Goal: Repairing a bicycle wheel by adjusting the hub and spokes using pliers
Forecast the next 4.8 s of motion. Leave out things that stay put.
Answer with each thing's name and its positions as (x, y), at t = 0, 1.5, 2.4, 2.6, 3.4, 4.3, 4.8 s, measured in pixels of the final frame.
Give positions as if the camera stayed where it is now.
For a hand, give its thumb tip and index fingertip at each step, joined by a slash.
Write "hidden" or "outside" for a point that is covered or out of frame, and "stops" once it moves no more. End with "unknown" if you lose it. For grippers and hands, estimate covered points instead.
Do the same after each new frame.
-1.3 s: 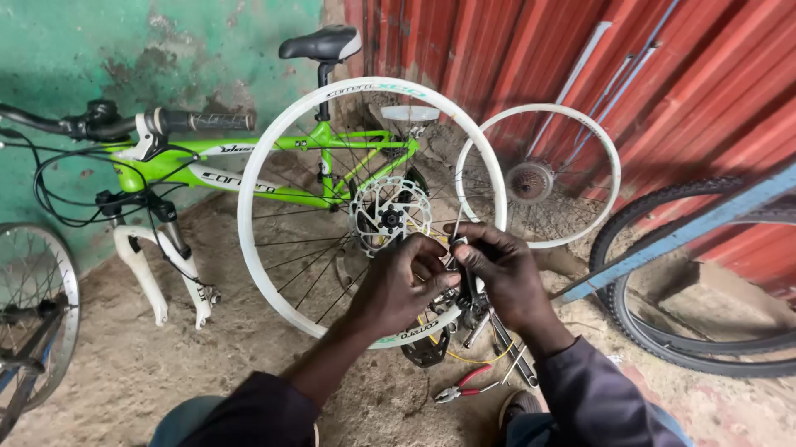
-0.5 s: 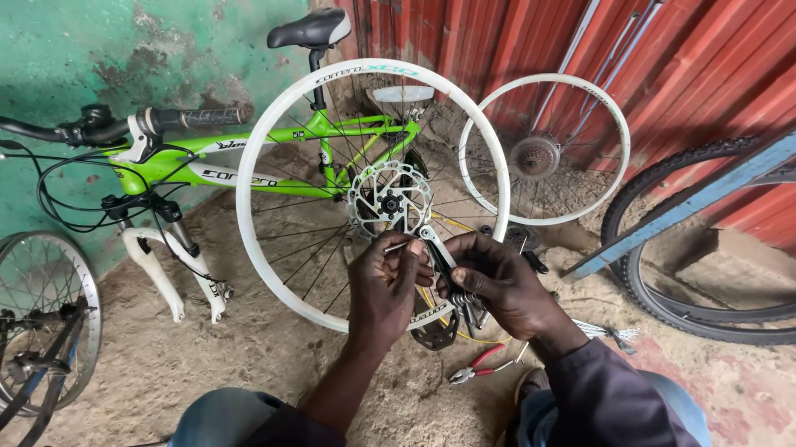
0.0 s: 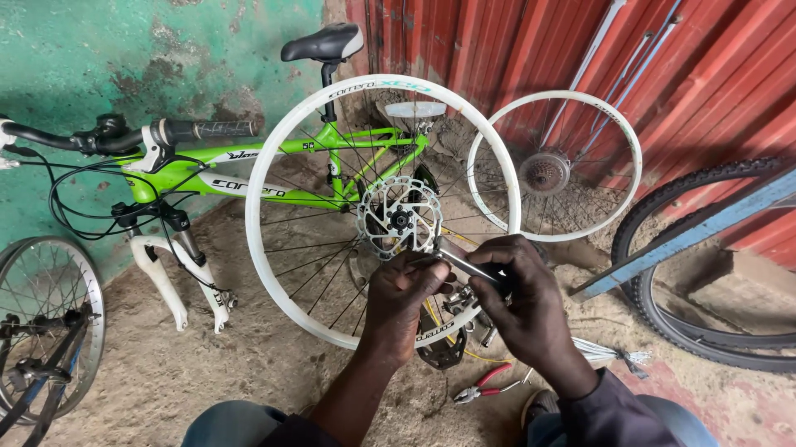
folding hex key multi-tool: (473, 267) (464, 270) (467, 271) (464, 278) (460, 316) (455, 296) (444, 287)
left hand: (442, 271)/(435, 264) (441, 275)/(443, 268) (447, 273)/(455, 261) (435, 275)/(443, 273) (456, 284)/(464, 275) (443, 273)/(433, 263) (426, 269)/(419, 259)
right hand: (472, 283)/(472, 264) (482, 264)/(472, 263) (486, 263)/(472, 264) (483, 267)/(468, 268) (457, 288)/(437, 284) (450, 287)/(449, 258) (445, 288)/(444, 308)

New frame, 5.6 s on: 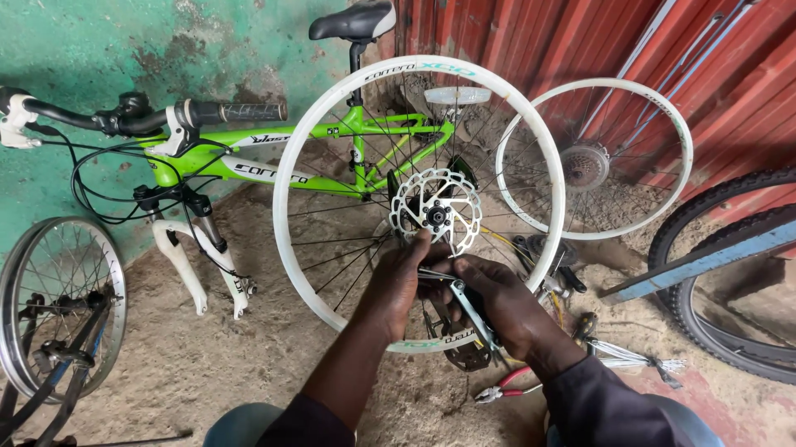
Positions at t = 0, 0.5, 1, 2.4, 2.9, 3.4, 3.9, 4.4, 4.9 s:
folding hex key multi-tool: (473, 310) (458, 278) (457, 284) (451, 313) (477, 280) (445, 253) (445, 249) (435, 249) (435, 243)
left hand: (423, 231)/(445, 251) (446, 252)/(445, 258) (449, 261)/(446, 260) (462, 293)/(453, 284) (487, 337)/(481, 334) (400, 223)/(371, 215) (420, 244)/(392, 253) (424, 230)/(394, 247) (427, 229)/(401, 245)
right hand: (461, 263)/(441, 273) (455, 268)/(449, 253) (452, 275)/(453, 274) (447, 276)/(437, 274) (487, 249)/(473, 258) (449, 250)/(444, 278) (452, 244)/(448, 268) (436, 232)/(430, 258) (445, 228)/(447, 255)

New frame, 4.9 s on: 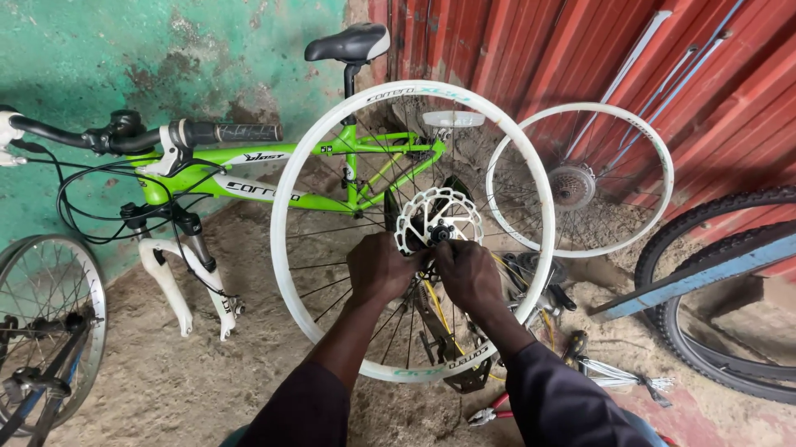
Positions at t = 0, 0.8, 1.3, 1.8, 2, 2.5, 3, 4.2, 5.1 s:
folding hex key multi-tool: (430, 263) (438, 267) (512, 257) (512, 266) (479, 284) (495, 273) (488, 257) (497, 358) hidden
left hand: (422, 250)/(396, 265) (435, 254)/(402, 263) (425, 256)/(408, 268) (423, 249)/(405, 263) (422, 254)/(397, 261) (443, 261)/(430, 250) (460, 280)/(461, 301) (486, 330)/(488, 308) (449, 326)/(460, 311)
right hand: (441, 249)/(442, 275) (437, 256)/(439, 277) (445, 257)/(453, 259) (450, 260)/(455, 269) (487, 243)/(465, 249) (529, 228)/(512, 226) (531, 229)/(500, 226) (502, 368)/(508, 371) (564, 342)/(558, 352)

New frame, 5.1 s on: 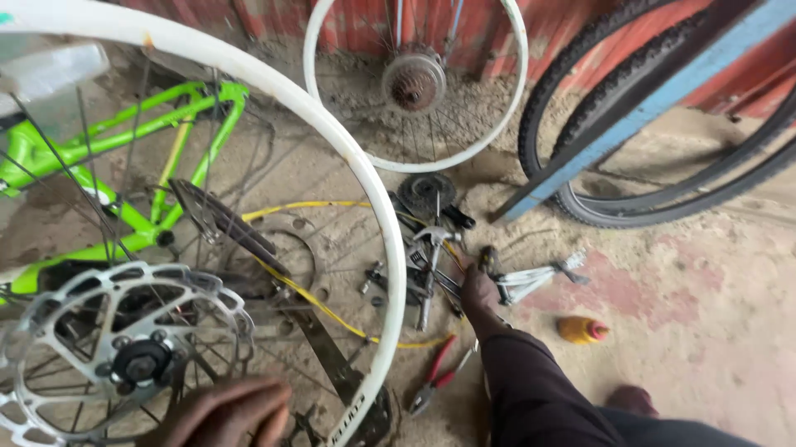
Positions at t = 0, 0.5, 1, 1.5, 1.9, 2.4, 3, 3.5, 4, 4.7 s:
white bicycle wheel with disc rotor: (131, 335) (131, 335) (131, 335) (131, 335) (131, 335) (131, 335) (131, 335) (131, 335) (190, 299) (231, 309)
thin metal spoke: hidden hidden hidden hidden (49, 399) (62, 394) (132, 336) (159, 351) (199, 256) hidden
left hand: (281, 408)/(280, 389) (281, 372)/(279, 363) (132, 387)/(143, 361) outside outside outside outside outside outside outside
right hand: (473, 268)/(473, 278) (433, 301)/(444, 312) (353, 294)/(357, 291) (285, 359)/(288, 354) (127, 375)/(179, 372) (137, 368)/(206, 397) (196, 349)/(184, 336) (189, 382)/(195, 359) (197, 313)/(226, 294) (358, 208)/(349, 232)

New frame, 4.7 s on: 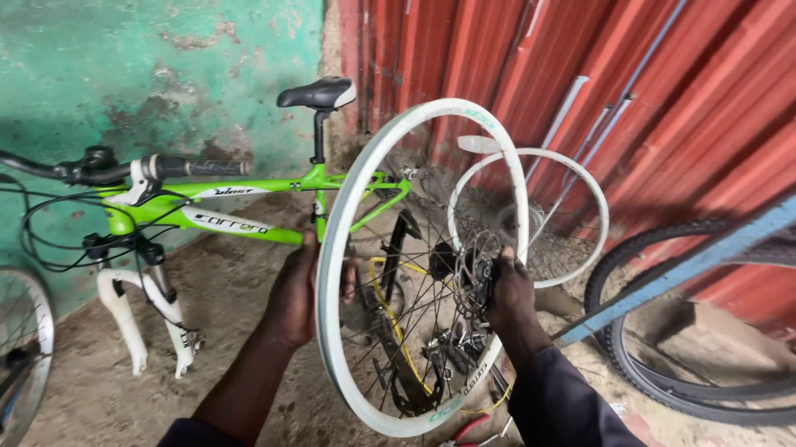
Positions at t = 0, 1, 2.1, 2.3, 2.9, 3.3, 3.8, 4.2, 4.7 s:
white bicycle wheel with disc rotor: (432, 268) (410, 269) (412, 218) (288, 195) (402, 186) (365, 188) (363, 217) (378, 241) (387, 239)
thin metal spoke: hidden (520, 201) hidden hidden hidden hidden (656, 237) (529, 237) (560, 228)
left hand: (307, 232)/(354, 257) (428, 275)/(448, 270) (434, 234)/(432, 244) (350, 194)/(344, 199) (344, 212)/(300, 173) (342, 233)/(299, 175) (345, 246)/(319, 186) (370, 256)/(354, 197) (362, 258)/(345, 197)
right hand: (507, 250)/(492, 263) (506, 238)/(487, 235) (585, 241)/(578, 241) (607, 248)/(582, 239) (607, 244)/(602, 234) (619, 244)/(602, 234) (655, 226)/(663, 213) (524, 231)/(516, 220) (615, 229)/(607, 222)

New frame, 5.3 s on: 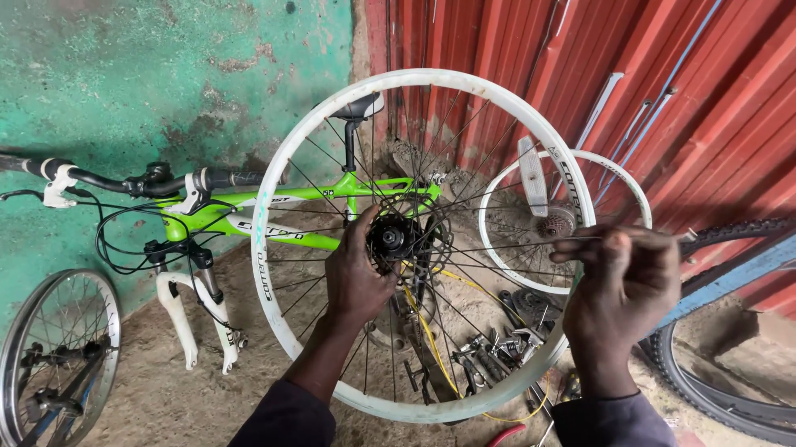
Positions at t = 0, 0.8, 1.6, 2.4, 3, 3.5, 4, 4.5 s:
white bicycle wheel with disc rotor: (417, 242) (278, 199) (236, 234) (378, 251) (386, 260) (353, 253) (358, 245) (335, 223)
thin metal spoke: (595, 238) (576, 225) (511, 259) (596, 237) (598, 224) (632, 187) (559, 199) (561, 241)
left hand: (393, 265)/(373, 207) (286, 217)/(308, 210) (295, 233)/(311, 209) (372, 243)/(400, 229) (374, 249)/(399, 231) (340, 224)/(368, 218) (343, 228)/(387, 225) (312, 201)/(347, 193)
right hand: (619, 233)/(622, 238) (631, 243)/(630, 240) (554, 233)/(543, 232) (671, 222)/(654, 225) (676, 223)/(670, 223) (621, 253)/(620, 246) (649, 227)/(648, 223) (510, 302)/(500, 304)

